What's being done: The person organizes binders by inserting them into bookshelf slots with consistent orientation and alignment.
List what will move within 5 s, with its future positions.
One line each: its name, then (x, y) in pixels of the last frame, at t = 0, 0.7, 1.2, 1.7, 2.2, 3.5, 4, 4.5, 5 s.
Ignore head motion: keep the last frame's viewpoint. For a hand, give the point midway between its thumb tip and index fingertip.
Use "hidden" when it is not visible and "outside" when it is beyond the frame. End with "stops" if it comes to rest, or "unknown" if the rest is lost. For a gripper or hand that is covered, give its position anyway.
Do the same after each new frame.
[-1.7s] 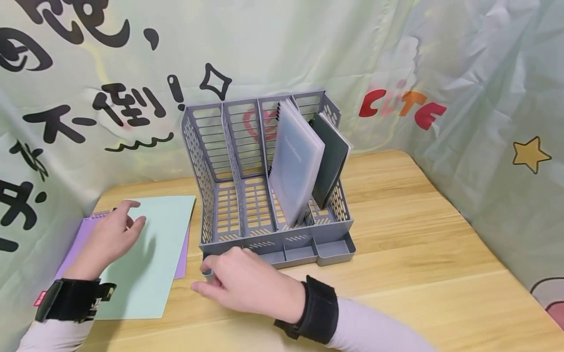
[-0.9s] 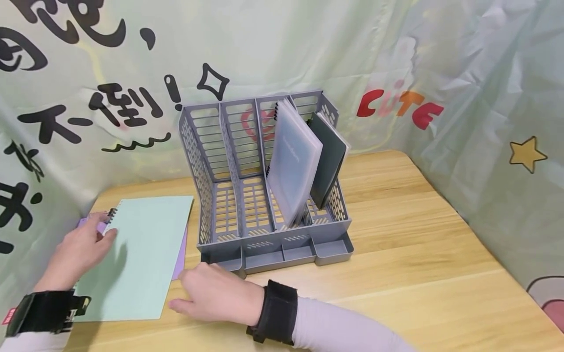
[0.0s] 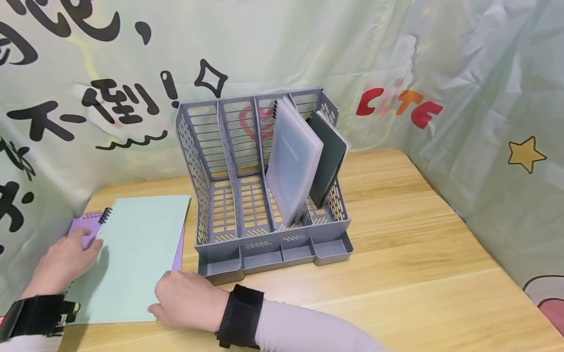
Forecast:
mint green spiral notebook: (130, 257) (130, 257) (130, 257) (130, 257) (131, 257) (130, 256) (127, 255) (124, 254) (116, 254)
left hand: (94, 237) (96, 245) (96, 246) (96, 246) (97, 247) (89, 242) (81, 243) unknown
right hand: (163, 312) (159, 295) (162, 288) (160, 287) (159, 289) (158, 287) (159, 286) (163, 279) (161, 262)

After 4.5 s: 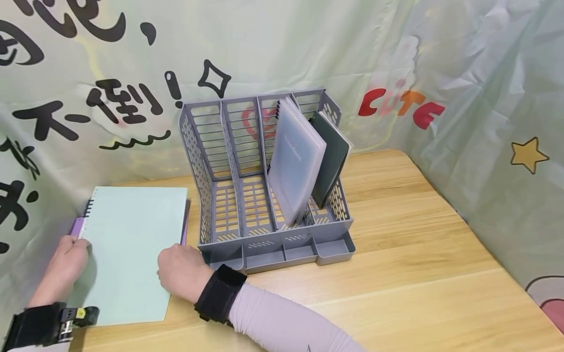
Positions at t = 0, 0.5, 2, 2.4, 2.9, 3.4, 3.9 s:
mint green spiral notebook: (128, 253) (120, 253) (116, 236) (118, 227) (129, 213) (143, 196) (173, 175)
right hand: (166, 277) (164, 261) (147, 246) (149, 241) (162, 232) (178, 220) (199, 205)

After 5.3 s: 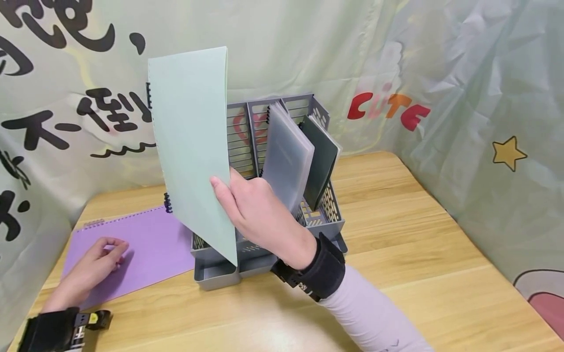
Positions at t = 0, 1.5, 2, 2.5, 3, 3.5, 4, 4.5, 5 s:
mint green spiral notebook: (194, 152) (230, 132) (245, 130) (256, 131) (269, 132) (267, 137) (256, 143) (246, 144) (243, 147)
left hand: (128, 246) (179, 210) (189, 200) (195, 201) (198, 204) stops
right hand: (223, 191) (256, 177) (266, 174) (280, 177) (295, 183) (292, 182) (275, 176) (264, 168) (260, 181)

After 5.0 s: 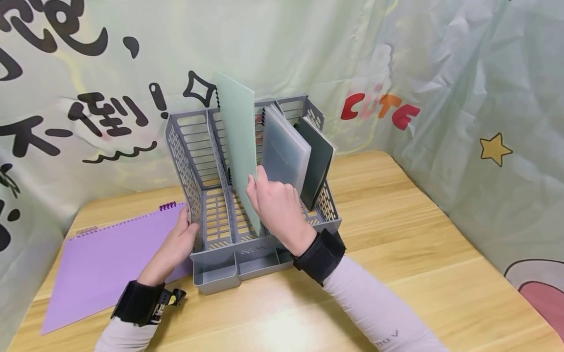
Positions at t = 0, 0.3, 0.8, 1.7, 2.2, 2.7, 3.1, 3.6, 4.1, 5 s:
mint green spiral notebook: (241, 149) (241, 150) (241, 156) (251, 158) (253, 161) stops
right hand: (258, 182) (258, 187) (260, 195) (268, 198) (270, 203) (268, 203) (270, 202) (272, 210) (272, 210) (269, 218)

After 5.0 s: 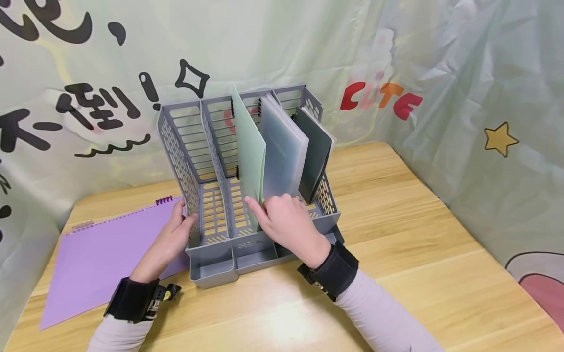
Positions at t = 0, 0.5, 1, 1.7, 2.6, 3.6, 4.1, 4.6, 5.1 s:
left hand: (192, 203) (188, 204) (177, 208) (146, 216) (99, 240) (54, 266) (50, 271) (47, 275) (41, 279)
right hand: (265, 213) (258, 225) (244, 237) (220, 246) (182, 270) (151, 291) (148, 277) (151, 267) (146, 272)

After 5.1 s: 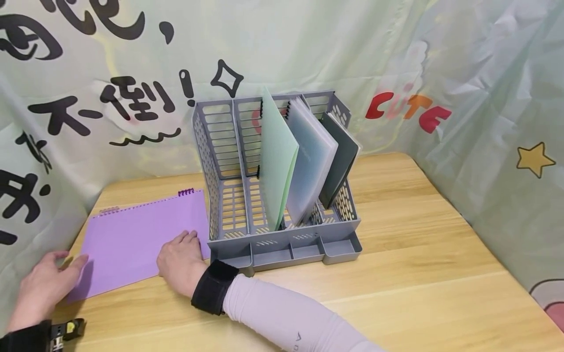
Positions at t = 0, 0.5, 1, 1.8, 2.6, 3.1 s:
purple spiral notebook: (141, 242) (141, 242) (141, 241) (140, 240) (135, 241) (129, 244)
left hand: (72, 257) (77, 261) (82, 272) (79, 267) (70, 268) (64, 270)

